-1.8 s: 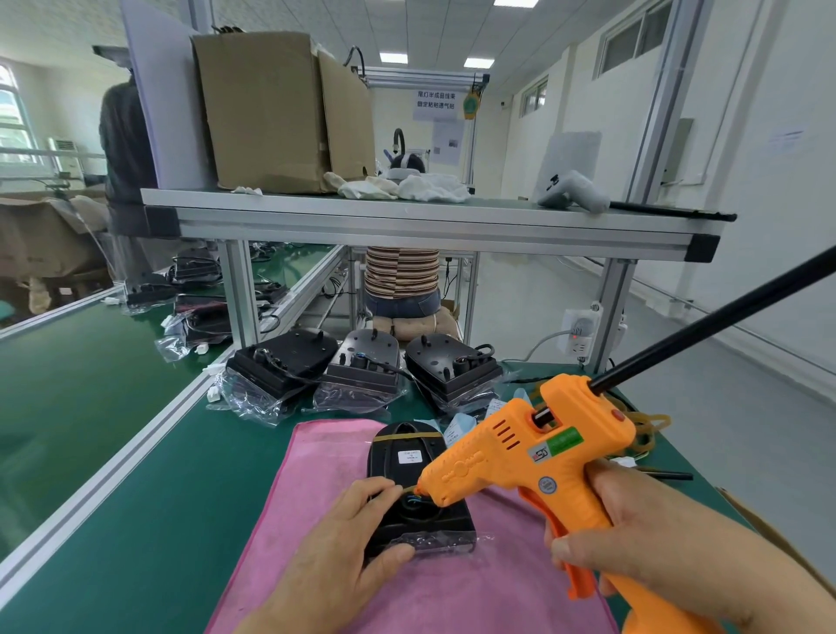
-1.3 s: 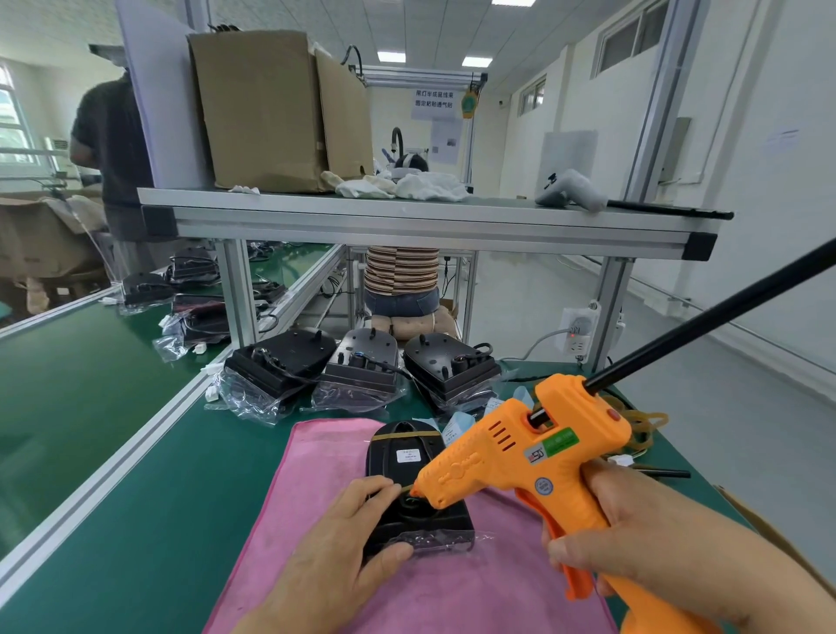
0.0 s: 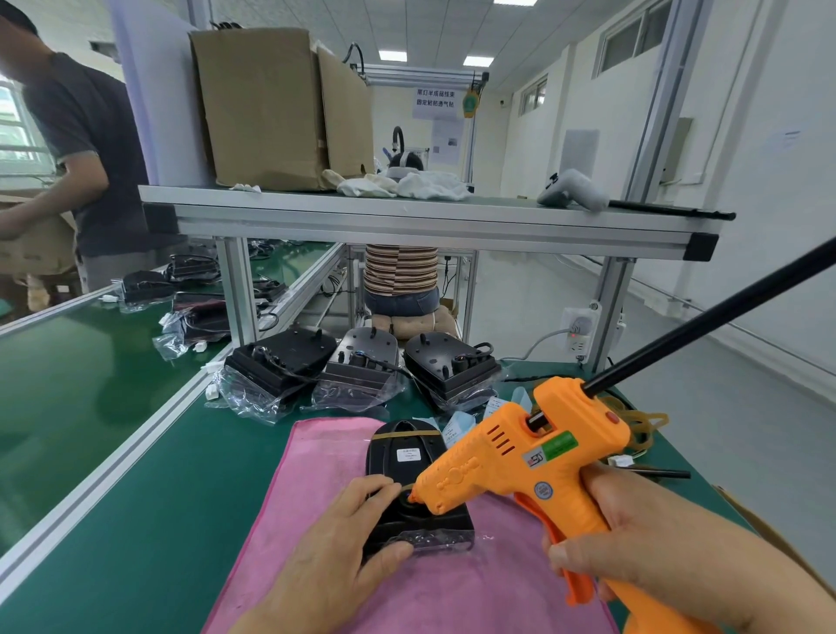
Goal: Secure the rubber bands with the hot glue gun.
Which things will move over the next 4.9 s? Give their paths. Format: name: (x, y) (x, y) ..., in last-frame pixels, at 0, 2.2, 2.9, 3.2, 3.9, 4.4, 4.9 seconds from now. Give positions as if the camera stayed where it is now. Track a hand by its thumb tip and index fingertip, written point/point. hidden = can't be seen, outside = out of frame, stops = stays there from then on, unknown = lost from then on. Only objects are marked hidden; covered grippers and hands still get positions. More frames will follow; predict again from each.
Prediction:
orange hot glue gun: hidden hidden (551, 460) (562, 467) (591, 492) (608, 506) (590, 499)

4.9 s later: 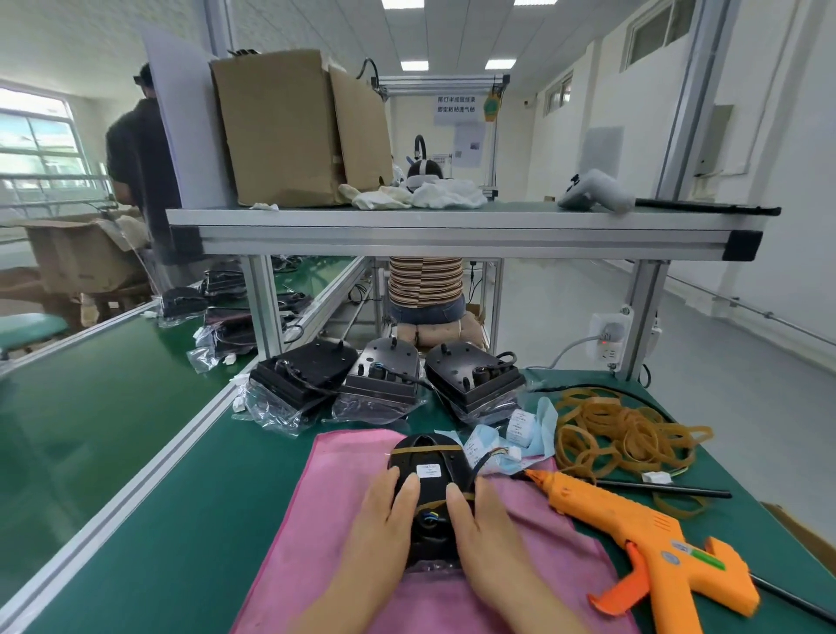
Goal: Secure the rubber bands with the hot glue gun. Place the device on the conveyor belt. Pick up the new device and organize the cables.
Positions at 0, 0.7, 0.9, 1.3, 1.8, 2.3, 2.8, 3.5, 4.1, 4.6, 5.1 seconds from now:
black device with rubber bands: (430, 499) (268, 450) (162, 462) outside outside outside outside outside hidden hidden hidden
black device with long cable: (302, 374) (302, 374) (302, 374) (302, 374) (302, 374) (302, 374) (302, 374) (302, 374) (302, 374) (305, 369) (248, 358)
left hand: (410, 482)/(412, 461) (236, 435)/(239, 415) (109, 452)/(135, 437) outside outside outside outside (183, 372)/(139, 352) (304, 343)/(267, 331) (307, 356)/(283, 358) (244, 358)/(236, 370)
right hand: (449, 482)/(451, 470) (301, 427)/(299, 422) (195, 422)/(219, 395) outside/(12, 433) outside outside outside (233, 335)/(227, 349) (297, 370)/(330, 380) (298, 373)/(333, 380) (260, 369)/(286, 354)

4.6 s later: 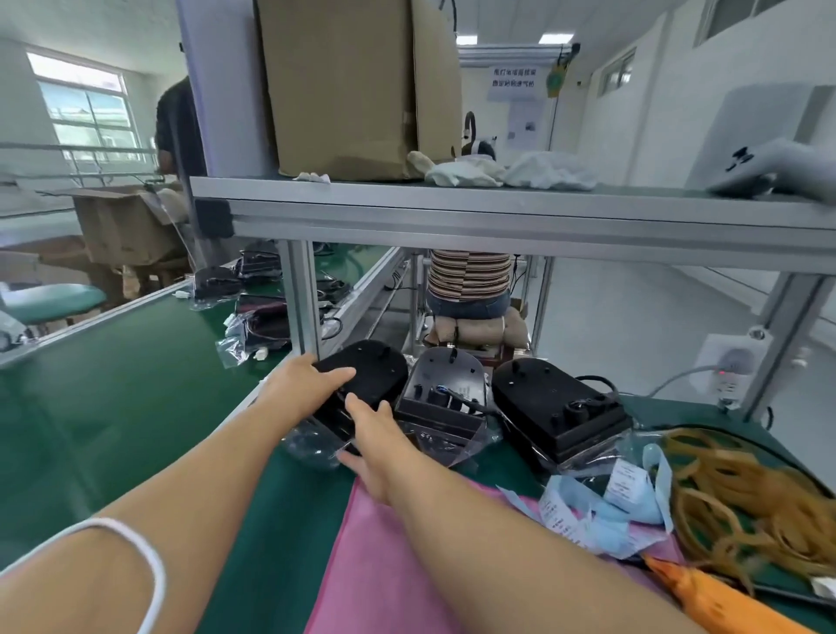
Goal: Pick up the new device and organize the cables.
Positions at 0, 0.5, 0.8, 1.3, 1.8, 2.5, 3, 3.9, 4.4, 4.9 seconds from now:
black device with long cable: (350, 386) (283, 375) (277, 419) (432, 581) outside outside outside outside outside outside
left hand: (351, 367)/(322, 365) (277, 372)/(267, 384) (261, 425)/(262, 434) (416, 593)/(404, 581) outside/(459, 607) outside/(448, 619) (447, 533)/(431, 592) outside/(501, 625) outside outside
right hand: (342, 393)/(381, 398) (297, 392)/(328, 368) (282, 429)/(326, 389) (461, 563)/(449, 482) (536, 626)/(493, 555) (548, 603)/(547, 510) (531, 610)/(507, 525) (534, 591)/(515, 522) (535, 596)/(515, 526) (537, 599)/(520, 529)

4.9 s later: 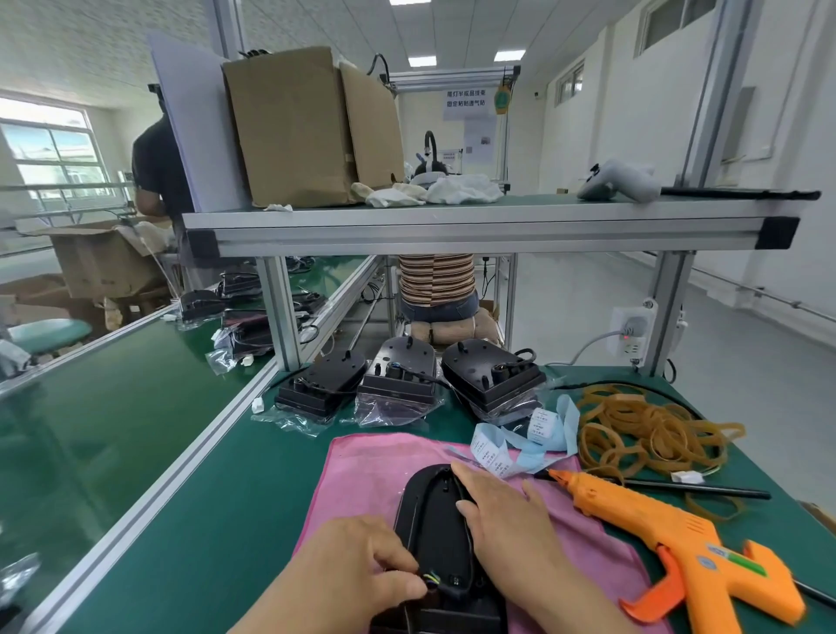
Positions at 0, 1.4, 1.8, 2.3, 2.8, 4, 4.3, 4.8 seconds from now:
left hand: (435, 592)/(433, 578) (418, 606)/(427, 526) (420, 604)/(425, 528) (478, 610)/(427, 549) (474, 606)/(425, 561) (475, 602)/(438, 565) (466, 576)/(451, 538) (464, 590)/(452, 573)
right hand: (460, 495)/(450, 453) (492, 621)/(467, 617) (510, 554)/(479, 559) (498, 554)/(471, 559) (478, 533)/(456, 540) (476, 573)/(472, 561) (475, 560)/(480, 556) (476, 578)/(470, 565)

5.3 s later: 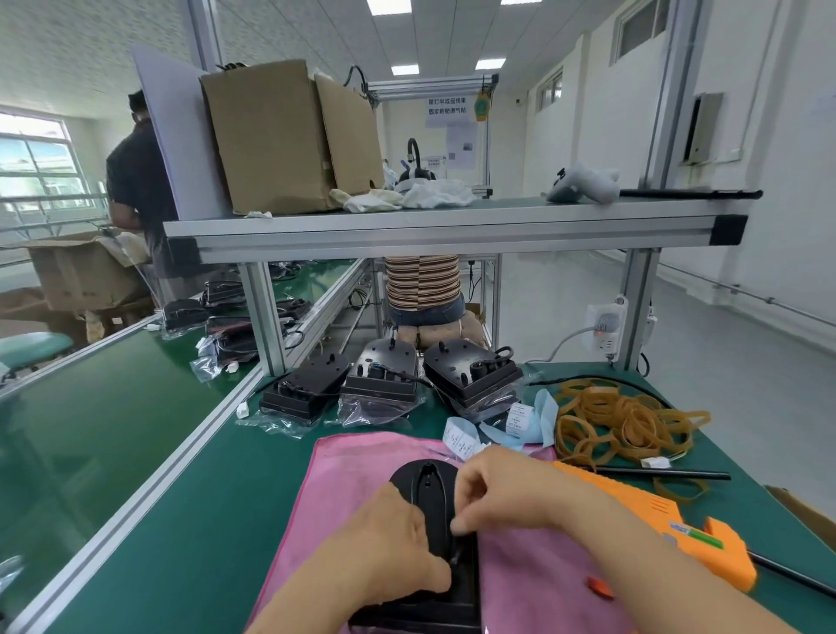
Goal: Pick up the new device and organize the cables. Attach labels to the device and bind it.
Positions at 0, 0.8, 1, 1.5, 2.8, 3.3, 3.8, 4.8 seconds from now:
light blue label strip: (504, 426) (504, 426) (499, 423) (510, 400) (514, 399) (518, 400) (521, 399) (511, 413)
small white label: hidden hidden hidden hidden (495, 408) (495, 421) (499, 420) (455, 394)
left hand: (443, 578)/(421, 561) (413, 478)/(406, 490) (422, 471)/(417, 484) (453, 423)/(459, 428) (487, 409)/(485, 388) (498, 399)/(500, 387) (497, 403)/(496, 404) (450, 405)/(444, 396)
right hand: (451, 529)/(458, 519) (504, 412)/(499, 418) (495, 458)/(475, 454) (523, 387)/(516, 382) (495, 390)/(498, 401) (501, 397)/(496, 401) (501, 404)/(500, 409) (454, 396)/(448, 403)

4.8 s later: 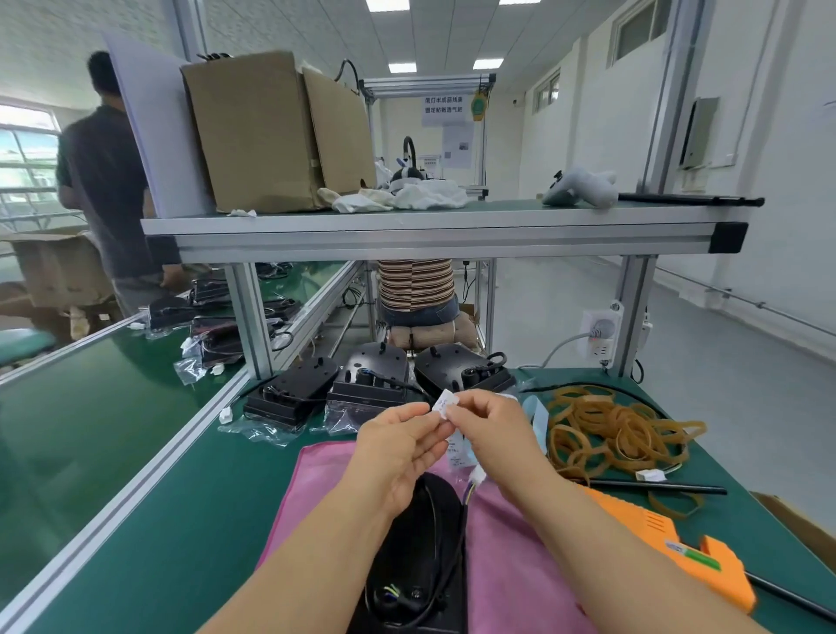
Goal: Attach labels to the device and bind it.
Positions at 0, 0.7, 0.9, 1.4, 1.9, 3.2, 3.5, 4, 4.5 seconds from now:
black device with long cable: (414, 557) (414, 557) (414, 557) (414, 557) (414, 557) (414, 557) (407, 557) (405, 548) (402, 520)
light blue label strip: (503, 429) (491, 442) stops
small white label: (445, 404) (412, 489) (416, 514) (418, 522) (413, 521) (413, 521) (413, 521) (408, 514) (398, 501)
tan rubber band: hidden hidden hidden hidden hidden (391, 438) (341, 487) (353, 488) (297, 457)
left hand: (439, 416)/(434, 407) (404, 480)/(396, 479) (408, 514)/(399, 518) (408, 505)/(394, 518) (406, 486)/(376, 493) (381, 428)/(384, 445) (322, 460)/(352, 472) (349, 496)/(365, 471) (313, 426)/(354, 469)
right hand: (444, 406)/(438, 414) (437, 485)/(434, 485) (430, 503)/(431, 490) (435, 504)/(433, 494) (559, 421)/(543, 418) (450, 452)/(467, 462) (428, 488)/(446, 503) (409, 506)/(416, 498) (402, 478)/(393, 429)

